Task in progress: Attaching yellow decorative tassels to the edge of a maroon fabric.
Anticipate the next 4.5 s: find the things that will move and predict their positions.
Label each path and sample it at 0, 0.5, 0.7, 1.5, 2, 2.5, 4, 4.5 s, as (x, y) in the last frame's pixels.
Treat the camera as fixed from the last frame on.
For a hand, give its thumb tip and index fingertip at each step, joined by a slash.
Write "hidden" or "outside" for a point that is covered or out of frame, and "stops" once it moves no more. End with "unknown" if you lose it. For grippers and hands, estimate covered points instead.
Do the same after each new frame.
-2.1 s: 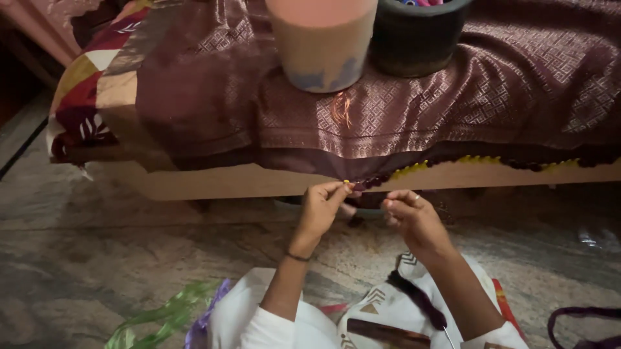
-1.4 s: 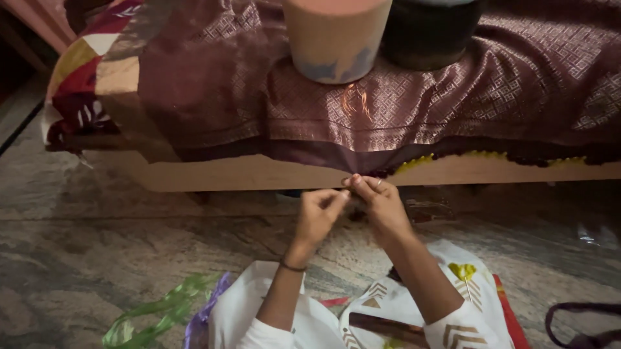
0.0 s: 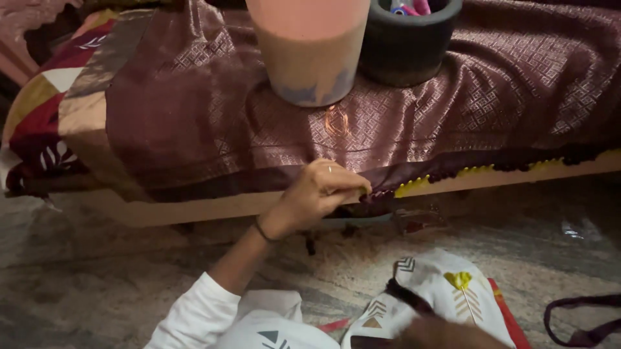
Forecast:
black-handled scissors: hidden hidden hidden (409, 222) (407, 215) (414, 216) (415, 209) (421, 203)
left hand: (361, 193)/(370, 186) (344, 175)/(350, 169) (335, 170)/(342, 166) (328, 171)/(331, 164) (327, 171)/(331, 164) (326, 171)/(330, 164) (326, 178)/(330, 171) (326, 175)/(329, 170)

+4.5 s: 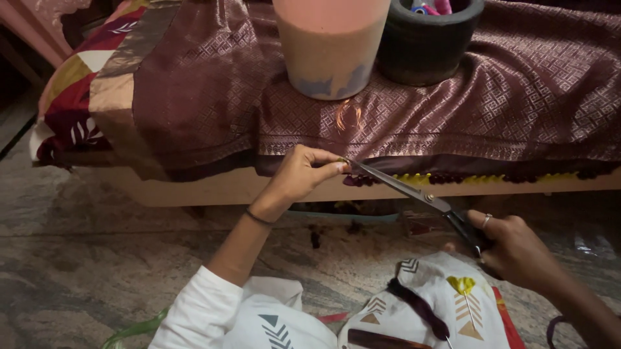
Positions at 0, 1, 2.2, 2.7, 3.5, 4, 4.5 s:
left hand: (343, 167)/(346, 162) (342, 170)/(346, 167) (339, 175)/(344, 171) (331, 177)/(337, 176) (341, 190)/(349, 192) (337, 196)/(341, 195) (371, 191)/(377, 181)
right hand: (456, 247)/(458, 233) (451, 238)/(452, 217) (453, 237)/(451, 219) unknown

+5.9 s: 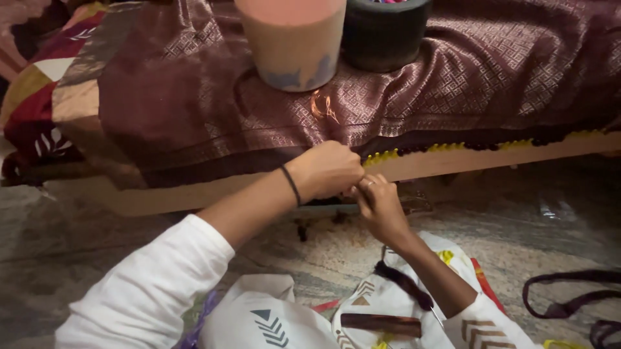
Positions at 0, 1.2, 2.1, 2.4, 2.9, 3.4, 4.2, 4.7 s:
left hand: (349, 189)/(338, 180) (336, 153)/(345, 152) (332, 153)/(341, 150) (332, 153)/(341, 150) (331, 151)/(337, 147) (331, 154)/(339, 148) (329, 155)/(336, 151) (328, 157)/(334, 154)

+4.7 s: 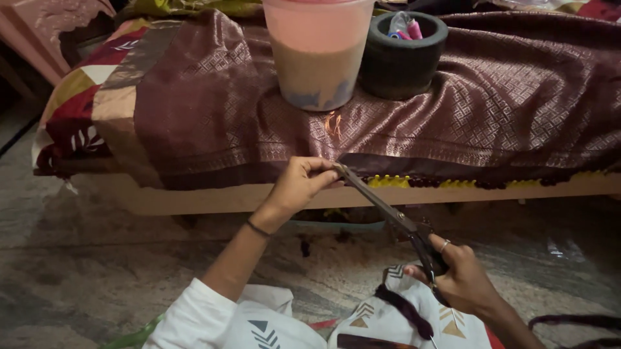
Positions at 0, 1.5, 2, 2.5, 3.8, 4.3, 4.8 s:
left hand: (336, 174)/(343, 171) (334, 177)/(342, 174) (332, 177)/(338, 174) (331, 177)/(338, 175) (318, 179)/(325, 177) (327, 197)/(327, 193) (317, 196)/(315, 192)
right hand: (406, 271)/(424, 258) (406, 273)/(427, 271) (406, 273)/(420, 266) (407, 275)/(424, 273) unknown

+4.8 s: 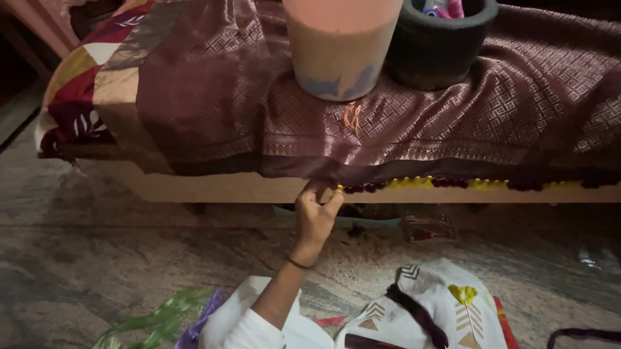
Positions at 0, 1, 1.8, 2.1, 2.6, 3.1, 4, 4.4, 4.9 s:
needle with yellow thread bundle: hidden hidden hidden outside outside (384, 346) (376, 305) (357, 289) (338, 267)
maroon brocade fabric with tassel edge: (374, 129) (378, 130) (379, 134) (370, 148) (361, 119) stops
left hand: (339, 190)/(337, 187) (365, 193)/(364, 200) (344, 193)/(367, 186) (371, 210)/(372, 210) (371, 234)/(372, 224) (369, 314)/(383, 284) (363, 289)/(372, 281) (348, 277)/(345, 276) (321, 253)/(328, 256)
right hand: (440, 338)/(430, 319) (516, 172)/(501, 171) (571, 184)/(563, 178) (549, 203)/(544, 210) (542, 271)/(540, 266) outside (387, 268)/(383, 268) (373, 245)/(372, 246) (356, 238)/(357, 238)

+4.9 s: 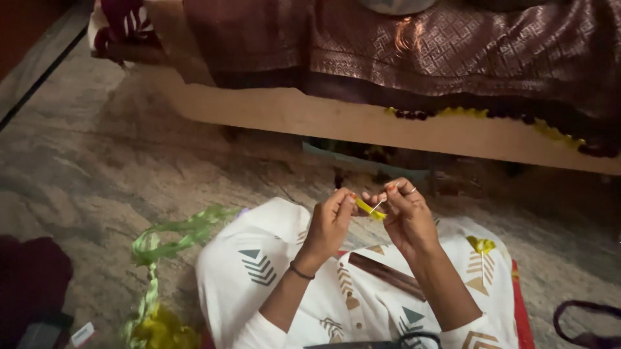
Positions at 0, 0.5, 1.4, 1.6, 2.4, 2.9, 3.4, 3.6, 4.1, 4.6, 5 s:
needle with yellow thread bundle: (372, 208) (368, 185) (376, 147) (378, 151) (369, 156) (375, 143) (387, 142) (393, 141) (402, 127) (401, 119) (394, 119)
maroon brocade fabric with tassel edge: (429, 50) (429, 50) (421, 51) (423, 49) (423, 56) (426, 64) (442, 63) (439, 58) (438, 55) (439, 46) (435, 45)
left hand: (353, 197)/(359, 202) (352, 159)/(359, 163) (370, 122)/(368, 128) (372, 122)/(371, 127) (370, 124)/(369, 130) (380, 129)/(374, 135) (399, 134)/(410, 120) (397, 127)/(405, 130) (394, 125)/(404, 129) (393, 121)/(403, 122) (390, 121)/(401, 123)
right hand: (390, 188)/(391, 189) (395, 167)/(392, 167) (378, 143)/(377, 138) (380, 144)/(380, 140) (376, 144)/(382, 143) (387, 123)/(390, 119) (412, 115)/(407, 111) (413, 106)/(406, 108) (421, 95)/(411, 92) (424, 87)/(416, 82) (420, 89)/(413, 85)

